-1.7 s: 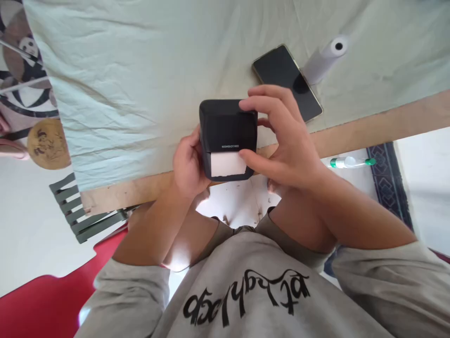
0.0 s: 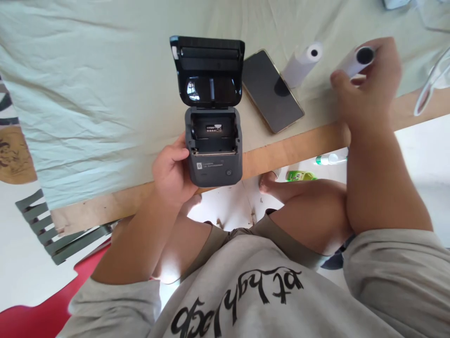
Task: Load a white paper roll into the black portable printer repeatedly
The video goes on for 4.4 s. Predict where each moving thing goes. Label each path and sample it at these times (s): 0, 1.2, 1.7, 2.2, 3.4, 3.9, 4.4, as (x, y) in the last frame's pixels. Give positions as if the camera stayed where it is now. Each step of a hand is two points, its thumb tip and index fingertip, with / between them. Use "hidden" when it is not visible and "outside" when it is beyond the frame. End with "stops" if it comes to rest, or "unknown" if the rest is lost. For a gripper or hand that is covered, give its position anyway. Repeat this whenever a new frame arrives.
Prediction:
black portable printer: (214, 143) (212, 147) (214, 144) (213, 144) (218, 146) (216, 148) (220, 151)
thin white paper roll with wide black core: (354, 65) hidden (343, 73) stops
thicker white paper roll with small core: (302, 65) hidden (267, 110) (275, 97) (220, 155) (221, 176) (221, 178)
left hand: (191, 144)/(202, 133) (193, 148)/(202, 135) (191, 145)/(203, 134) (198, 146)/(205, 133) (214, 163)/(201, 118) (205, 155)/(198, 120) (213, 151)/(212, 138)

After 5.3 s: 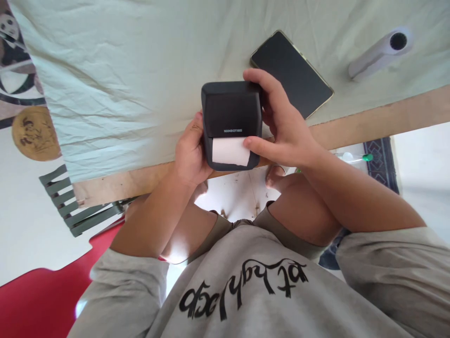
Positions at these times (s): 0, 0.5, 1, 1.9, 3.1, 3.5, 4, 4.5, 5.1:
black portable printer: (232, 125) (238, 128) (239, 131) (223, 124) (228, 125) (230, 125) (231, 126) stops
thin white paper roll with wide black core: (380, 54) (380, 54) (380, 54) (380, 54) (402, 37) (240, 120) (241, 117) (230, 135) (236, 154)
thicker white paper roll with small core: (231, 151) (240, 133) (243, 139) (260, 103) (269, 83) stops
left hand: (206, 111)/(218, 120) (223, 116)/(229, 112) (232, 122)/(232, 115) (196, 112)/(212, 116) (208, 113)/(218, 118) (212, 113)/(219, 119) (215, 117)/(222, 110) (230, 136)/(218, 101) (232, 145)/(213, 101)
right hand: (241, 143)/(238, 77) (289, 58)/(312, 87) (249, 136)/(243, 124) (253, 118)/(250, 97) (370, 48)/outside (254, 122)/(235, 110) (251, 111)/(244, 122) (231, 167)/(236, 153) (254, 121)/(246, 119)

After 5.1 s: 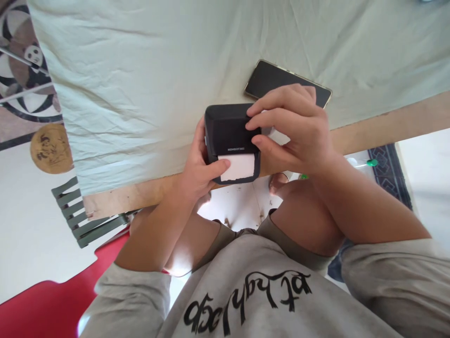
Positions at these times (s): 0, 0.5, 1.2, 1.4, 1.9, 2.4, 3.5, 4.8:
black portable printer: (233, 143) (236, 155) (234, 149) (234, 148) (234, 141) (233, 143) (235, 143) (227, 144)
thin white paper roll with wide black core: (237, 166) (235, 183) (234, 172) (232, 172) (233, 156) (235, 151) (401, 67) (384, 78)
thicker white paper roll with small core: (277, 135) (277, 135) (277, 135) (277, 135) (277, 135) (277, 135) (277, 135) (268, 120)
left hand: (233, 158)/(214, 117) (234, 162)/(232, 136) (205, 127)/(220, 134) (202, 128)/(221, 136) (205, 129)/(220, 126) (214, 137)/(224, 123) (215, 136)/(224, 122) (205, 137)/(213, 127)
right hand: (252, 137)/(246, 134) (240, 164)/(245, 142) (244, 152)/(242, 126) (241, 157)/(239, 124) (249, 132)/(255, 113) (247, 140)/(248, 137) (371, 80)/(386, 64) (257, 124)/(256, 110)

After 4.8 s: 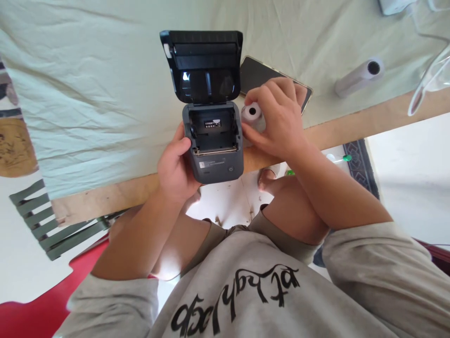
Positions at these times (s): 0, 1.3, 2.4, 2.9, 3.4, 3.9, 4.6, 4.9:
thicker white paper roll with small core: (253, 115) (273, 115) (236, 123) (218, 142) (221, 152) (221, 177) (223, 163) (222, 161)
left hand: (191, 132)/(199, 122) (191, 133)/(202, 122) (204, 130)/(208, 118) (193, 132)/(204, 121) (223, 154)/(199, 111) (217, 141)/(214, 129) (191, 120)/(208, 124) (191, 122)/(207, 128)
right hand: (243, 121)/(243, 106) (268, 115)/(265, 99) (245, 139)/(222, 104) (222, 149)/(225, 152) (266, 106)/(281, 45) (224, 163)/(223, 106) (233, 145)/(227, 106) (229, 151)/(222, 104)

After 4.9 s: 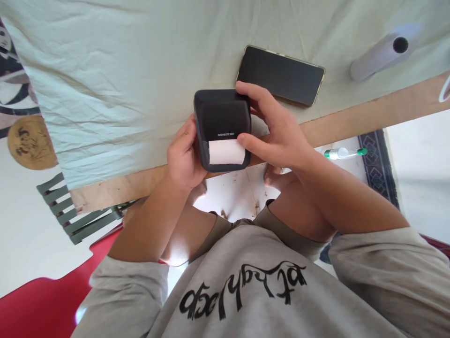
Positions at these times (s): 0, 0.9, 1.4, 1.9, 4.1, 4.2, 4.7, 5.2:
black portable printer: (223, 130) (229, 130) (234, 135) (219, 126) hidden (226, 127) (225, 128) (225, 131)
thin white paper roll with wide black core: (382, 55) (382, 55) (382, 55) (382, 55) (342, 70) (355, 76) (255, 113) (250, 129)
thicker white paper roll with small core: (226, 152) (234, 138) (238, 145) (300, 97) (269, 101) stops
left hand: (194, 112)/(211, 119) (216, 125)/(222, 116) (229, 133)/(230, 122) (198, 121)/(208, 116) unknown
right hand: (233, 142)/(226, 93) (243, 120)/(236, 123) (249, 141)/(235, 123) (277, 105)/(282, 95) (354, 64)/(347, 53) (377, 51)/(358, 54) (254, 131)/(224, 102) (242, 136)/(248, 116)

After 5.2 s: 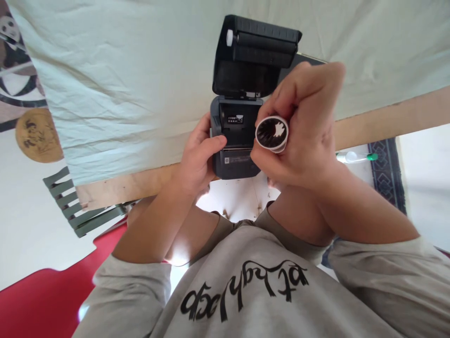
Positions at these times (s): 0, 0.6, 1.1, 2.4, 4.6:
thin white paper roll with wide black core: (272, 134) (248, 121) (240, 140) (239, 173) (248, 139)
left hand: (224, 132)/(230, 116) (226, 130)/(227, 115) (236, 144)/(225, 109) (237, 148)/(228, 120) (221, 120)/(231, 112)
right hand: (257, 139)/(268, 119) (252, 125)/(254, 134) (242, 170)/(256, 158) (254, 152)/(246, 127) (284, 118)/(262, 126)

